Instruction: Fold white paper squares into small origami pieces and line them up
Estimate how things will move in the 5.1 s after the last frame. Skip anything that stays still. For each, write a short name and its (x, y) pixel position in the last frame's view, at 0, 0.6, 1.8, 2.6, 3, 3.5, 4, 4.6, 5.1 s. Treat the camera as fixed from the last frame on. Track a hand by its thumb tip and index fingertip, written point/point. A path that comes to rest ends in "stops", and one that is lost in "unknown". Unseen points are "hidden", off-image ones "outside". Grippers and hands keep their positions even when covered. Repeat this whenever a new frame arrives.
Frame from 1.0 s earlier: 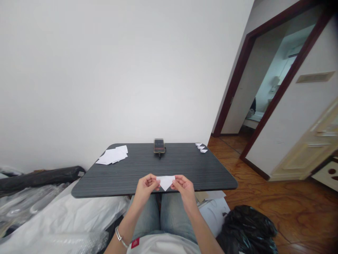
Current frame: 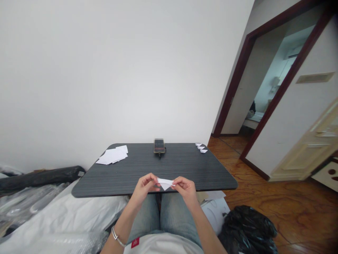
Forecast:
folded white origami paper: (165, 183) (164, 187) (164, 189) (166, 187) (166, 186) (166, 185) (165, 186) (165, 189) (164, 190)
left hand: (159, 180)/(157, 183) (166, 184)/(165, 186) (166, 184)/(166, 188) (164, 183)/(166, 185) (163, 182)/(162, 184) (164, 181)/(165, 183) (164, 181)/(165, 183) (166, 185)/(163, 188) (165, 184)/(165, 186)
right hand: (173, 184)/(173, 185) (171, 187)/(170, 189) (168, 185)/(168, 189) (168, 184)/(169, 189) (169, 184)/(169, 189) (169, 183)/(169, 189) (167, 185)/(168, 192) (167, 186)/(166, 194) (167, 187)/(166, 196)

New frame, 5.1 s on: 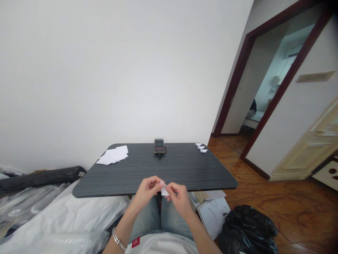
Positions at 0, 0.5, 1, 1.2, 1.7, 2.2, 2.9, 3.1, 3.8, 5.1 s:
folded white origami paper: (164, 190) (165, 187) (165, 189) (166, 190) (166, 193) (166, 195) (165, 193) (161, 184) stops
left hand: (164, 184)/(164, 187) (162, 181)/(161, 183) (165, 184)/(165, 185) (166, 185)/(166, 188) (167, 186)/(164, 189) (166, 192)/(165, 188) (162, 183)/(163, 188) (158, 178)/(158, 182) (155, 176)/(156, 175) (164, 185)/(163, 190)

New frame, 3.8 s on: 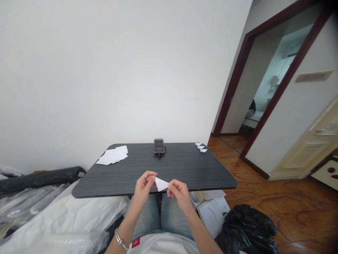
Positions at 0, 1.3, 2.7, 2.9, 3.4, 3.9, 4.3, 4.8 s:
folded white origami paper: (161, 184) (161, 183) (160, 185) (160, 185) (164, 181) stops
left hand: (155, 175)/(156, 175) (164, 185)/(163, 190) (163, 187)/(161, 194) (164, 187)/(161, 192) (161, 181)/(159, 180) (160, 180)/(159, 177) (158, 179)/(161, 177) (160, 181)/(160, 176)

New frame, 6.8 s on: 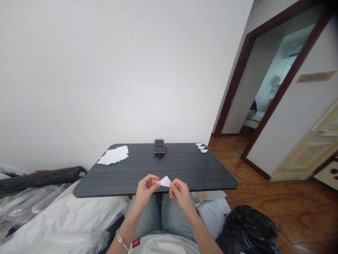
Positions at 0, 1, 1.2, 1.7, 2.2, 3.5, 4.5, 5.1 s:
left hand: (161, 183)/(159, 181) (159, 183)/(160, 184) (160, 183)/(161, 182) (161, 182)/(161, 178) (164, 184)/(164, 183) (167, 186)/(167, 185) (167, 186)/(167, 190) (169, 188)/(168, 192)
right hand: (169, 182)/(171, 190) (169, 183)/(169, 177) (169, 184)/(168, 177) (172, 182)/(170, 176) (174, 182)/(173, 180) (174, 183)/(171, 182) (169, 183)/(166, 184) (170, 182)/(169, 188)

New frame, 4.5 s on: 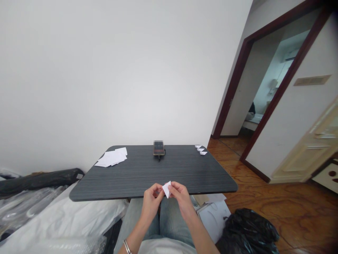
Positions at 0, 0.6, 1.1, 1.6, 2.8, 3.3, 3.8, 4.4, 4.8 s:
left hand: (166, 189)/(166, 193) (168, 191)/(168, 195) (168, 190)/(166, 199) (162, 185)/(164, 196) (164, 190)/(165, 186) (165, 190)/(164, 187) (162, 191)/(162, 193) stops
right hand: (168, 185)/(165, 187) (169, 185)/(168, 191) (170, 185)/(171, 190) (167, 187)/(167, 184) (168, 188)/(167, 186) (168, 190)/(167, 189) (168, 191)/(167, 192) stops

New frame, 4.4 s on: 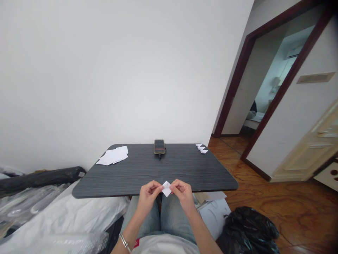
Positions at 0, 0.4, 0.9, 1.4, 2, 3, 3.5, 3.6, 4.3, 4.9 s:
left hand: (163, 187)/(162, 191) (163, 185)/(163, 189) (163, 185)/(162, 189) (163, 185)/(162, 182) (166, 187)/(165, 191) (163, 184)/(163, 189) (163, 185)/(164, 189) (163, 185)/(165, 190) (161, 183)/(159, 178) (164, 186)/(162, 180)
right hand: (170, 186)/(171, 191) (170, 184)/(170, 190) (169, 184)/(171, 189) (170, 184)/(173, 185) (167, 185)/(168, 187) (167, 187)/(168, 193) (167, 185)/(163, 193) (166, 187)/(164, 194) (166, 186)/(167, 195) (169, 191)/(165, 191)

